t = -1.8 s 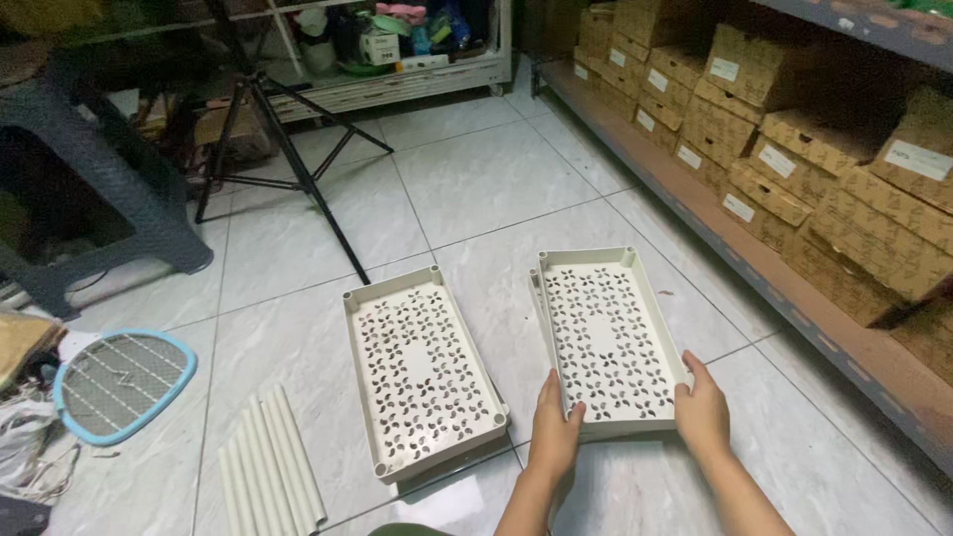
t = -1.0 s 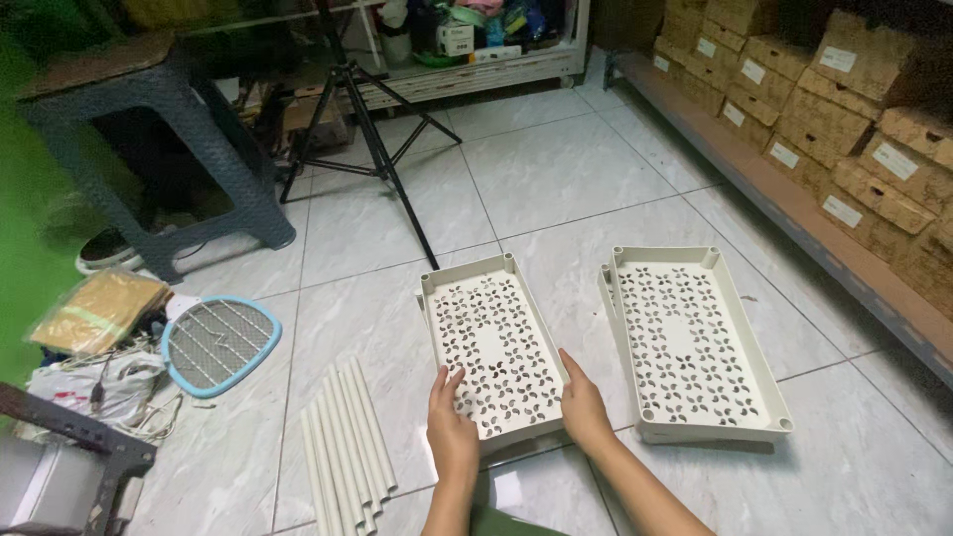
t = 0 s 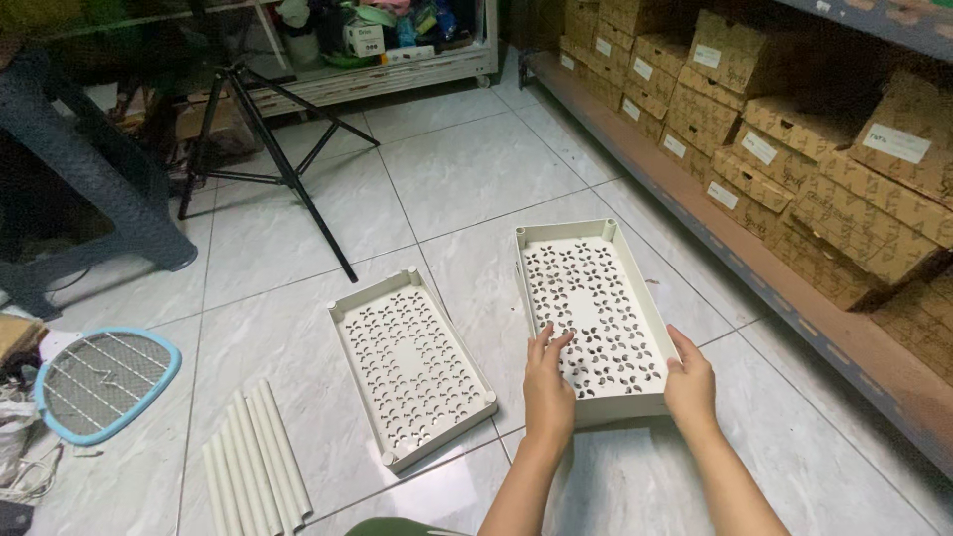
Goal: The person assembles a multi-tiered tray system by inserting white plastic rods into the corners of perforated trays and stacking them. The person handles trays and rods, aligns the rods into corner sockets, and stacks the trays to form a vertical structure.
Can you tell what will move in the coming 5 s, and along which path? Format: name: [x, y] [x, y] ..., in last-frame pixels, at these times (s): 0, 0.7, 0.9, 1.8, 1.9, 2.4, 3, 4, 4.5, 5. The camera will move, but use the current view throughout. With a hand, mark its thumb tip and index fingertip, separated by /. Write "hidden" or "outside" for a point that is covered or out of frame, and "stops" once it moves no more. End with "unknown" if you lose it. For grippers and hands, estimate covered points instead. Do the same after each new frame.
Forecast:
white perforated tray: [408, 359] [408, 359] [408, 359] [408, 359] [408, 359] [408, 359] [408, 352] [482, 345] [509, 340] [497, 332]
left hand: [551, 384]/[569, 337] [556, 373]/[553, 342] [552, 384]/[545, 352] [549, 379]/[547, 356] [544, 405]/[546, 348] [546, 416]/[539, 371] [404, 432]/[381, 391] [461, 424]/[434, 381] [503, 421]/[467, 380] [543, 323]/[536, 313]
right hand: [671, 360]/[670, 329] [673, 357]/[674, 325] [681, 355]/[681, 325] [593, 364]/[598, 363] [591, 364]/[600, 364] [593, 371]/[591, 366] [491, 391]/[504, 358] [543, 392]/[556, 336] [578, 379]/[575, 337] [571, 376]/[567, 338]

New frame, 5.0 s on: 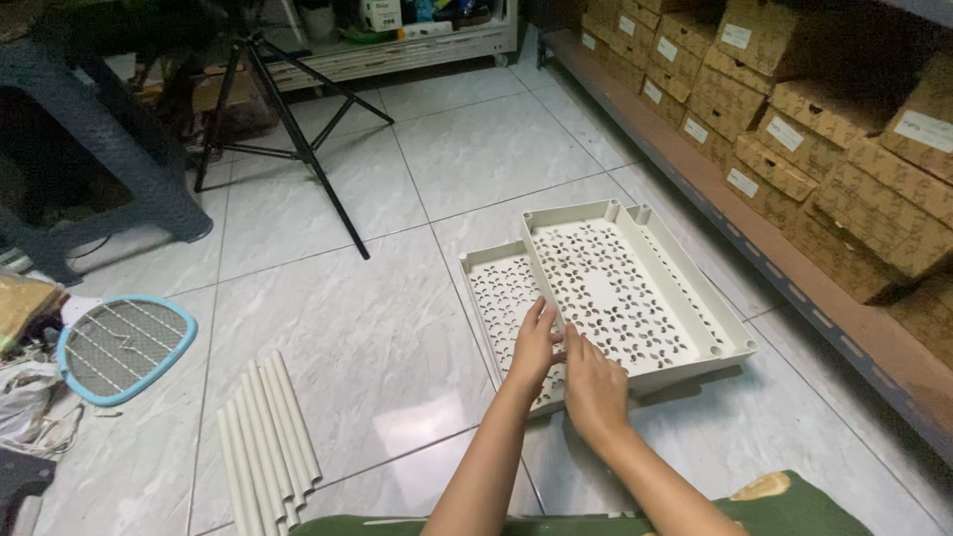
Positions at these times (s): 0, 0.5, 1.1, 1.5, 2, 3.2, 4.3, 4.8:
white perforated tray: [600, 290] [604, 296] [524, 285] [409, 350] [400, 355] [404, 367] stops
white perforated tray: [497, 313] [497, 313] [497, 313] [497, 313] [514, 323] [556, 321] [566, 317] [566, 317]
left hand: [549, 310]/[543, 300] [581, 348]/[549, 311] [485, 356]/[465, 311] [360, 412]/[344, 371] [353, 423]/[341, 390] [360, 440]/[344, 397] [385, 419]/[390, 401] [366, 419]/[373, 422]
right hand: [576, 365]/[573, 326] [633, 332]/[640, 307] [620, 330]/[618, 301] [490, 383]/[485, 356] [494, 379]/[487, 352] [501, 388]/[499, 360] [459, 433]/[447, 421] [501, 414]/[475, 396]

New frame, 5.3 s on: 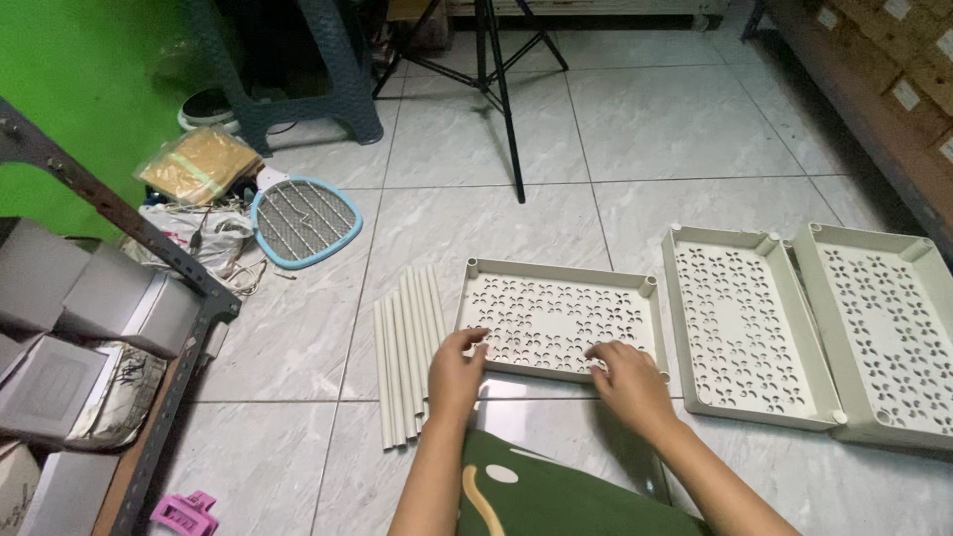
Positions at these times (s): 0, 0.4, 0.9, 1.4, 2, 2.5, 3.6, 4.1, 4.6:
white plastic rod: hidden [430, 324] [429, 307] [428, 331] [641, 282] [701, 317] [696, 323] [688, 327] [689, 328]
left hand: [483, 346]/[483, 334] [402, 367]/[396, 346] [411, 380]/[397, 355] [417, 382]/[400, 354] [577, 357]/[581, 333] [619, 386]/[621, 376] [616, 379]/[631, 373] stops
right hand: [590, 366]/[588, 354] [443, 346]/[439, 330] [424, 346]/[428, 328] [418, 341]/[439, 332] [617, 310]/[619, 302] [675, 341]/[684, 328] [672, 351]/[676, 336] [671, 357]/[666, 344] [668, 355]/[671, 342]

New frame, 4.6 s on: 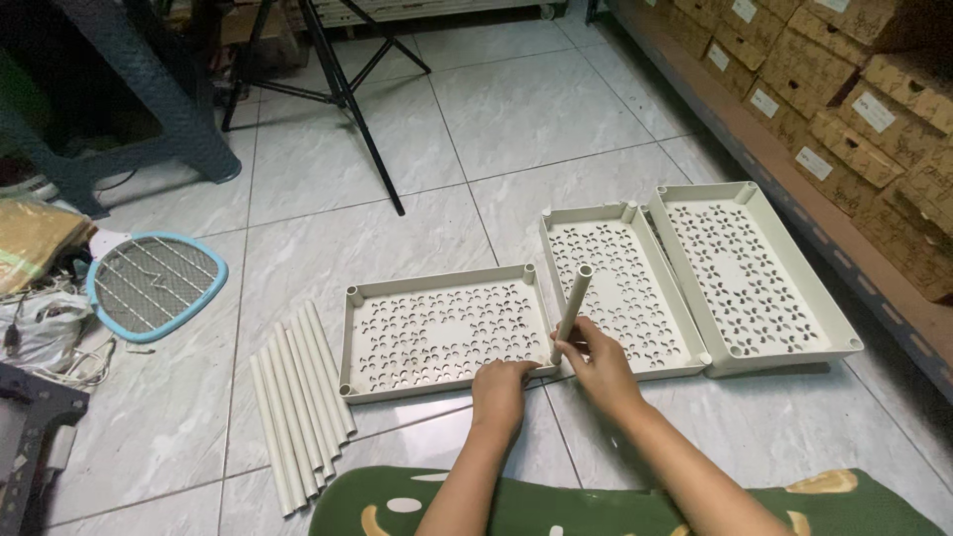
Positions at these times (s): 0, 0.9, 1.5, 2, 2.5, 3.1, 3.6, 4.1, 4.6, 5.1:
right hand: [558, 342]/[560, 329] [609, 274]/[578, 321] [600, 281]/[584, 332] [568, 291]/[572, 303] [560, 302]/[588, 311] [554, 317]/[573, 334] [564, 307]/[567, 339] [556, 310]/[565, 338] [556, 320]/[577, 337] [569, 312]/[565, 324]

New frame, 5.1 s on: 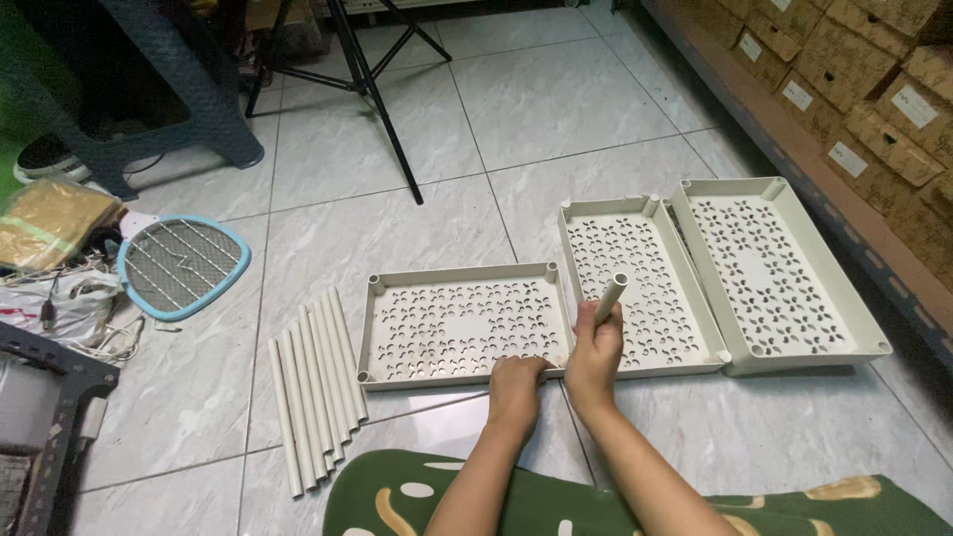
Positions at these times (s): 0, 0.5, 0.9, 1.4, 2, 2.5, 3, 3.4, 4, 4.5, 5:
white plastic rod: hidden hidden hidden hidden hidden hidden [343, 343] [338, 342] [337, 333] [417, 301] [458, 280]
left hand: [537, 375]/[549, 368] [539, 375]/[551, 370] [538, 376]/[551, 369] [539, 372]/[549, 367] [507, 349]/[513, 331] [402, 360]/[407, 338] [296, 403]/[300, 377] [333, 406]/[320, 372] [340, 406]/[327, 373] [417, 388]/[410, 380] [430, 400]/[424, 391]
right hand: [588, 304]/[583, 316] [578, 318]/[600, 330] [575, 300]/[579, 329] [570, 302]/[582, 330] [569, 326]/[607, 324] [488, 335]/[513, 324] [354, 370]/[367, 351] [351, 364]/[360, 350] [353, 345]/[371, 346] [426, 330]/[425, 327] [442, 324]/[448, 306]

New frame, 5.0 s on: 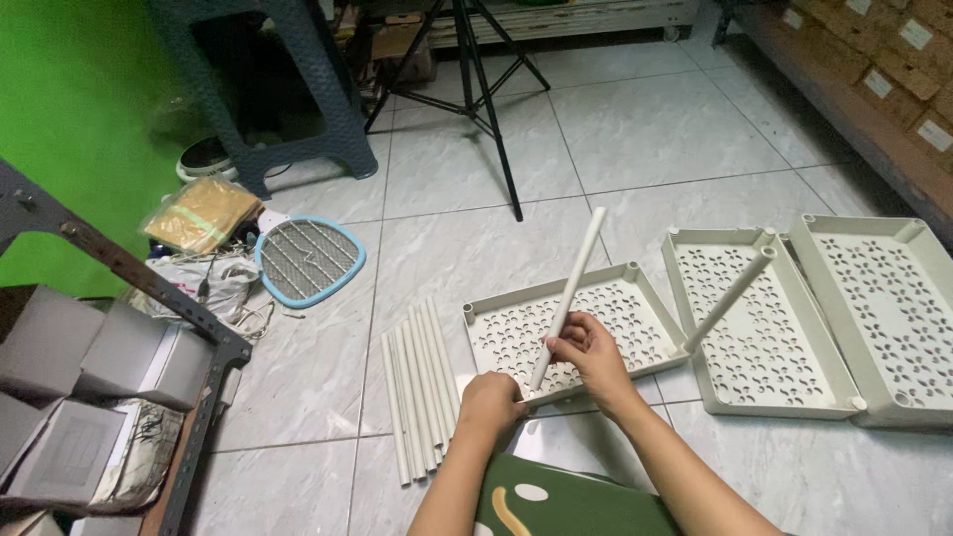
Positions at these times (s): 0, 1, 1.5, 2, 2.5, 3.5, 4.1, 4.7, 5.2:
white plastic rod: [569, 298] [536, 327] [502, 363] stops
left hand: [522, 413]/[516, 404] [500, 378]/[490, 352] [498, 379]/[502, 354] [497, 379]/[501, 359] [505, 375]/[493, 345] [494, 379]/[489, 352] [498, 378]/[488, 348] [492, 378]/[487, 359] [494, 380]/[491, 348]
right hand: [550, 339]/[554, 323] [515, 364]/[517, 352] [505, 394]/[498, 375] [498, 381]/[500, 364] [529, 311]/[507, 358] [525, 315]/[516, 362] [486, 336]/[489, 348] [488, 355]/[513, 355] [484, 348]/[501, 358]

